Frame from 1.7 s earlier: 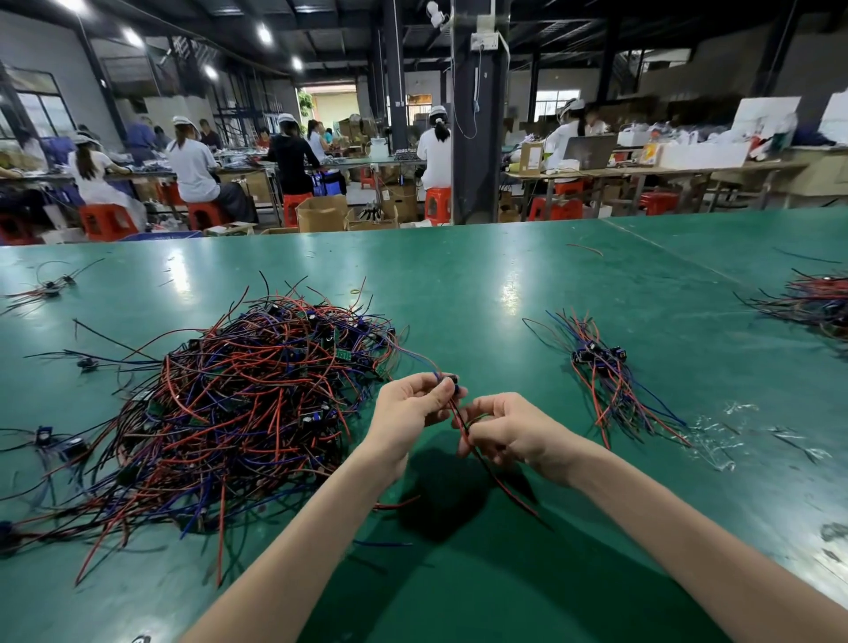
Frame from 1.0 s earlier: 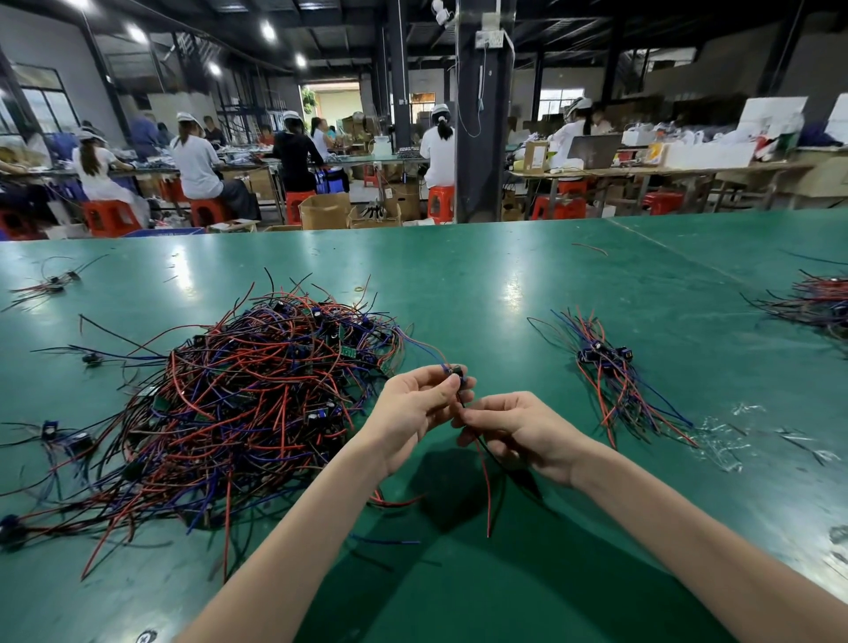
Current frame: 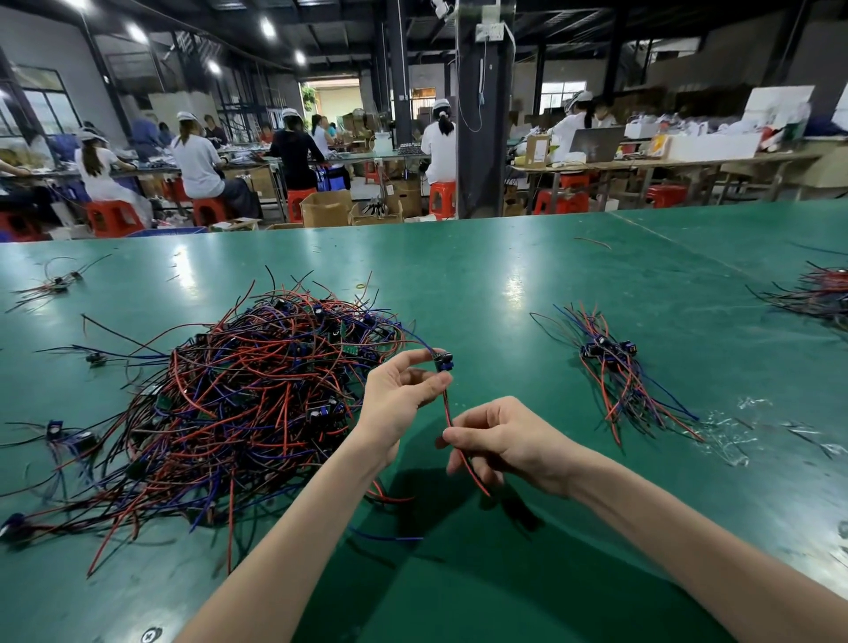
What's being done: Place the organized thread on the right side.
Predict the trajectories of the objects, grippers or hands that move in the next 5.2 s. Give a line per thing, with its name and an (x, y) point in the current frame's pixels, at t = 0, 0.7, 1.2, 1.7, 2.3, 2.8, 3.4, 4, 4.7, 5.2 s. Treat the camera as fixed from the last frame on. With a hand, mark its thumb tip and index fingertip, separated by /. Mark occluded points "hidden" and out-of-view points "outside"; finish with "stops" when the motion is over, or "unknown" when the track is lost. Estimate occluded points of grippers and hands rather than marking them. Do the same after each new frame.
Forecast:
small black module with colored wires: (444, 363) (431, 361) (417, 354) (418, 344) (410, 336) (406, 337) (403, 339) (423, 380) (459, 393) (475, 400)
left hand: (449, 377)/(442, 352) (436, 375)/(428, 354) (422, 367)/(414, 351) (426, 356)/(415, 339) (417, 346)/(404, 329) (411, 347)/(399, 328) (411, 352)/(402, 338) (405, 350)/(419, 356) (448, 374)/(451, 372) (411, 361)/(419, 352)
right hand: (441, 434)/(440, 449) (437, 466)/(428, 481) (457, 445)/(450, 452) (496, 410)/(477, 413) (504, 387)/(478, 397) (444, 439)/(417, 458) (452, 431)/(446, 448) (471, 479)/(476, 490) (458, 398)/(457, 427) (472, 402)/(461, 432)

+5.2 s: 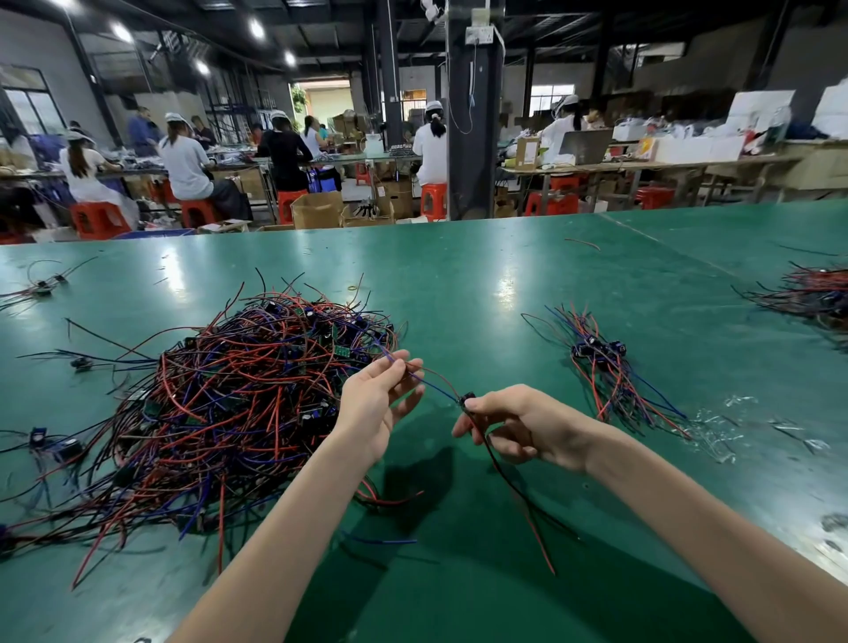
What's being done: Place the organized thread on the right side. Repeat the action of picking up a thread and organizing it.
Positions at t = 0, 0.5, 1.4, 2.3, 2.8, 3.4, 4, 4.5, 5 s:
small black module with colored wires: (468, 402) (501, 364) (590, 343) hidden hidden hidden hidden hidden hidden
small black module with colored wires: hidden hidden hidden hidden (330, 316) (328, 240) (454, 345) (480, 385) (478, 396)
left hand: (404, 363)/(411, 354) (412, 354)/(411, 328) (438, 374)/(445, 361) (342, 337)/(330, 333) (329, 333)/(327, 325) (322, 247)/(325, 261) (456, 355)/(463, 343) (470, 389)/(474, 369) (478, 384)/(483, 396)
right hand: (465, 403)/(454, 434) (501, 363)/(493, 377) (602, 342)/(609, 344) (565, 357)/(584, 328) (562, 355)/(578, 328) (566, 360)/(574, 331) (485, 358)/(475, 369) (485, 368)/(476, 373) (480, 379)/(478, 369)

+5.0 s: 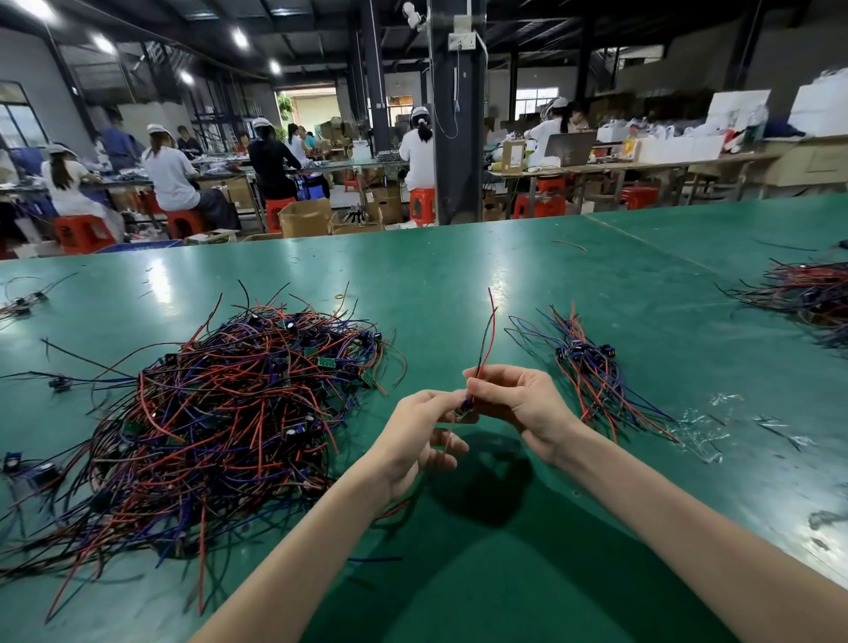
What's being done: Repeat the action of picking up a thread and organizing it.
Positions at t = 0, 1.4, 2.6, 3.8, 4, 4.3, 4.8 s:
small black module with colored wires: (465, 404) (461, 429) (460, 445) (455, 436) (458, 440) stops
left hand: (464, 392)/(470, 404) (459, 418)/(476, 419) (479, 425)/(474, 438) (469, 417)/(467, 428) (473, 424)/(472, 432) stops
right hand: (466, 387)/(464, 376) (470, 383)/(474, 382) (524, 342)/(516, 353) (527, 346)/(531, 351) (525, 341)/(524, 350) (505, 345)/(509, 348) (507, 336)/(516, 338)

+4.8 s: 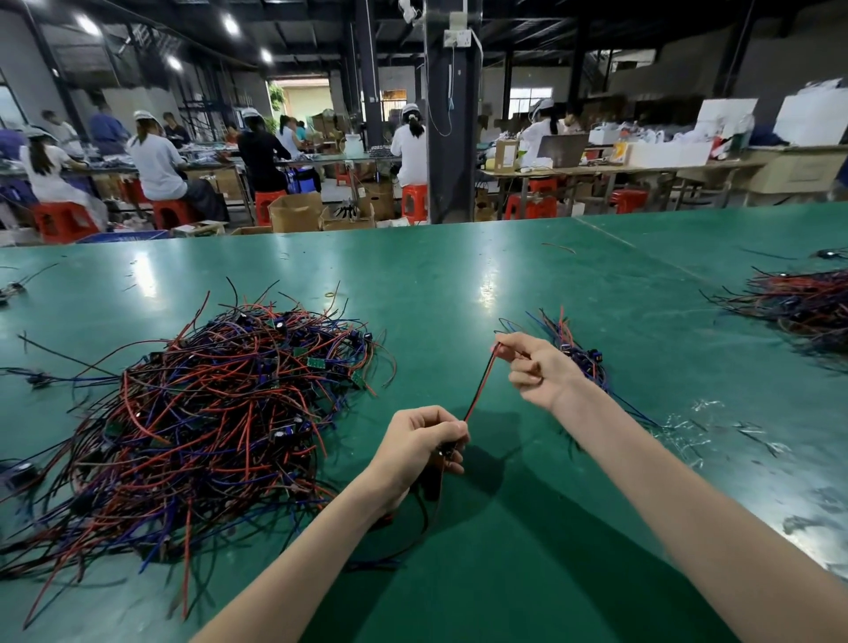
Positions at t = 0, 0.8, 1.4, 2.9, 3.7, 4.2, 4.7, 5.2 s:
small black module with colored wires: (450, 443) (417, 414) (425, 409) (397, 395) (423, 402) (448, 359) (565, 351) (569, 360)
left hand: (464, 427)/(463, 441) (427, 393)/(430, 392) (424, 391)/(428, 386) (396, 382)/(403, 380) (420, 387)/(429, 385) (429, 390)/(440, 383) (432, 405)/(446, 399) (427, 409)/(441, 406)
right hand: (497, 341)/(506, 343) (413, 429)/(419, 435) (426, 425)/(435, 431) (431, 512)/(440, 483) (424, 421)/(437, 436) (455, 382)/(461, 380) (571, 344)/(574, 350) (597, 381)/(597, 374)

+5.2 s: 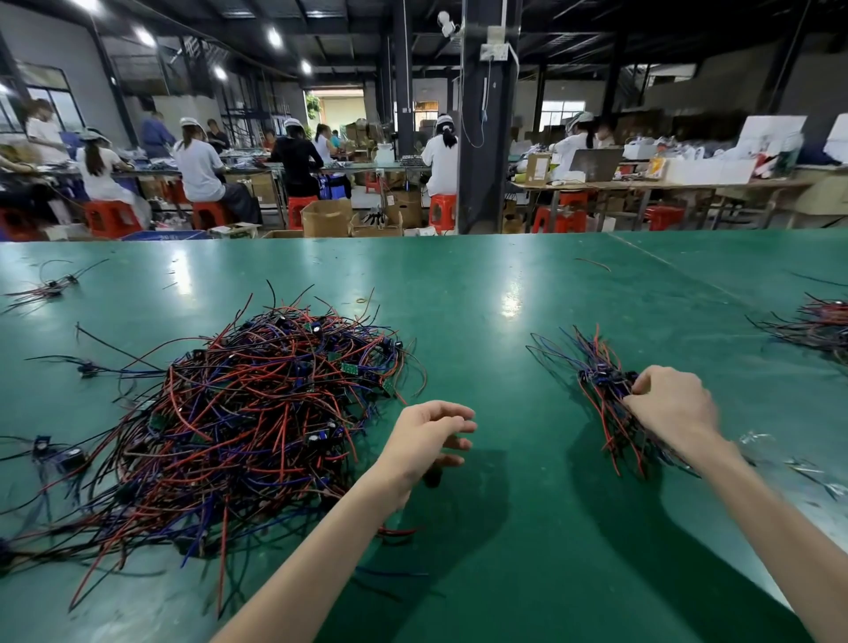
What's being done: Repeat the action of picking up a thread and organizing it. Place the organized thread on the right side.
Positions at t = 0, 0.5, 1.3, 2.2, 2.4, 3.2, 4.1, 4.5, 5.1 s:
small black module with colored wires: hidden hidden (344, 307) (487, 401) (491, 431) (488, 443) (503, 464) stops
left hand: (460, 421)/(475, 419) (362, 364)/(363, 356) (334, 301)/(335, 295) (479, 389)/(495, 391) (484, 420)/(498, 425) (513, 432)/(512, 439) (514, 453)/(515, 458) (517, 456)/(527, 466) (516, 458)/(527, 471)
right hand: (635, 404)/(635, 396) (571, 418)/(550, 413) (539, 424)/(528, 421) (512, 404)/(501, 405) (501, 412)/(498, 416) (507, 400)/(516, 422) (516, 394)/(515, 407) (550, 374)/(559, 376) (557, 377)/(568, 379)

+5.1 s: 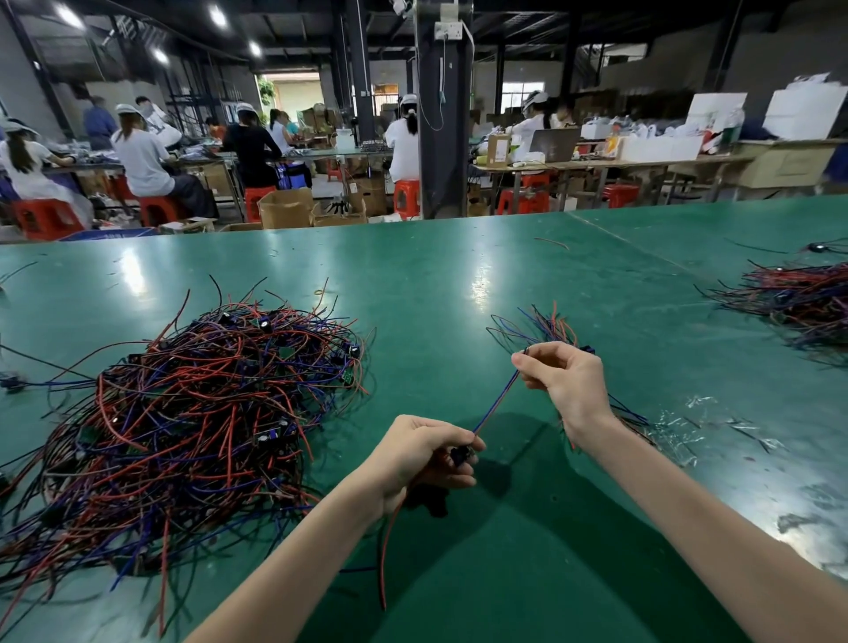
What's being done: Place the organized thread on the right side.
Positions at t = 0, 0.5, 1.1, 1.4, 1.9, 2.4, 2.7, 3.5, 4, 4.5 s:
small black module with colored wires: (461, 453) (458, 464) (454, 460) (449, 457) (436, 407) (438, 406) (434, 402) (410, 392) (371, 367) (364, 366)
left hand: (473, 441)/(483, 453) (472, 455)/(481, 462) (468, 448)/(478, 461) (461, 446)/(473, 457) (438, 390)/(452, 389) (438, 397)/(448, 396) (430, 390)/(435, 391) (403, 380)/(407, 384) (361, 358)/(369, 358) (352, 357)/(360, 355)
right hand: (512, 357)/(523, 358) (508, 356)/(516, 359) (516, 361)/(524, 371) (511, 356)/(524, 369) (513, 347)/(494, 371) (430, 438)/(435, 437) (434, 433)/(438, 440) (447, 438)/(441, 459) (468, 433)/(449, 443) (473, 449)/(445, 449)

